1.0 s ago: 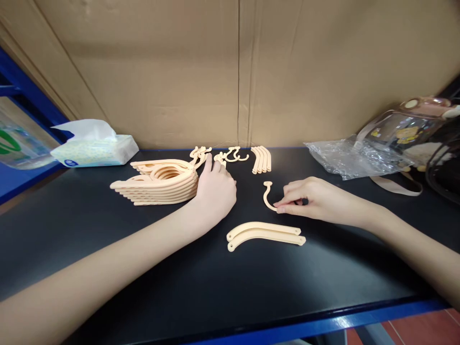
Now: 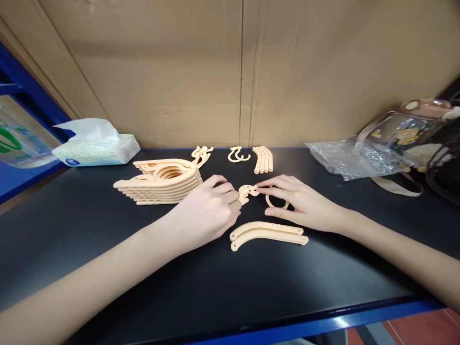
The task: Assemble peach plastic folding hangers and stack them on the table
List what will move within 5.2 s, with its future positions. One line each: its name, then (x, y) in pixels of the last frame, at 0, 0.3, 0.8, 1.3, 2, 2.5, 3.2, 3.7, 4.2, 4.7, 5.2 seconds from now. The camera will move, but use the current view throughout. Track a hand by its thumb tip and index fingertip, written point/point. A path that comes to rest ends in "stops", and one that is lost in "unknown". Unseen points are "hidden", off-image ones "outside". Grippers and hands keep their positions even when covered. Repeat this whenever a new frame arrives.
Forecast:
peach plastic hanger hook: (269, 202) (269, 202) (269, 202) (269, 202) (272, 206) (273, 206) (268, 199) (270, 189) (274, 184) (278, 179) (273, 182)
curved peach hanger arm: (269, 235) (269, 235) (269, 235) (269, 235) (269, 235) (282, 246) (242, 246) (232, 217) (238, 216) (248, 211) (250, 212)
left hand: (240, 208)/(234, 211) (236, 207)/(238, 202) (238, 209)/(241, 198) (238, 210)/(243, 201) (252, 250)/(253, 234) (253, 238)/(244, 236) (244, 194)/(246, 213) (249, 216)/(244, 226) (251, 219)/(241, 227) (248, 217)/(243, 227) (250, 216)/(253, 218)
right hand: (267, 214)/(255, 193) (267, 217)/(255, 192) (268, 218)/(255, 193) (281, 187)/(266, 183) (281, 192)/(273, 192) (282, 193)/(280, 194) (280, 202)/(283, 204) (272, 205)/(279, 211) (271, 201)/(276, 199) (271, 193)/(268, 180) (270, 196)/(263, 177)

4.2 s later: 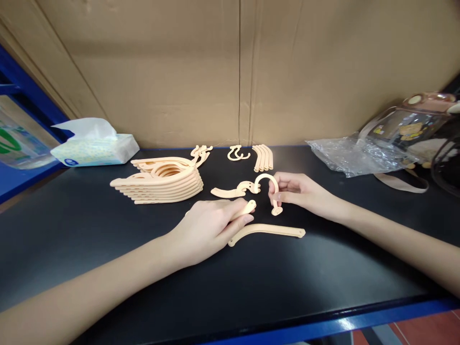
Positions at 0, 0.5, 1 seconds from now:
curved peach hanger arm: (237, 214) (247, 209) (250, 210)
left hand: (251, 216)/(240, 225) (248, 215)/(242, 225) (250, 213)/(253, 216)
right hand: (271, 198)/(277, 196) (270, 190)/(268, 177) (270, 192)/(263, 174)

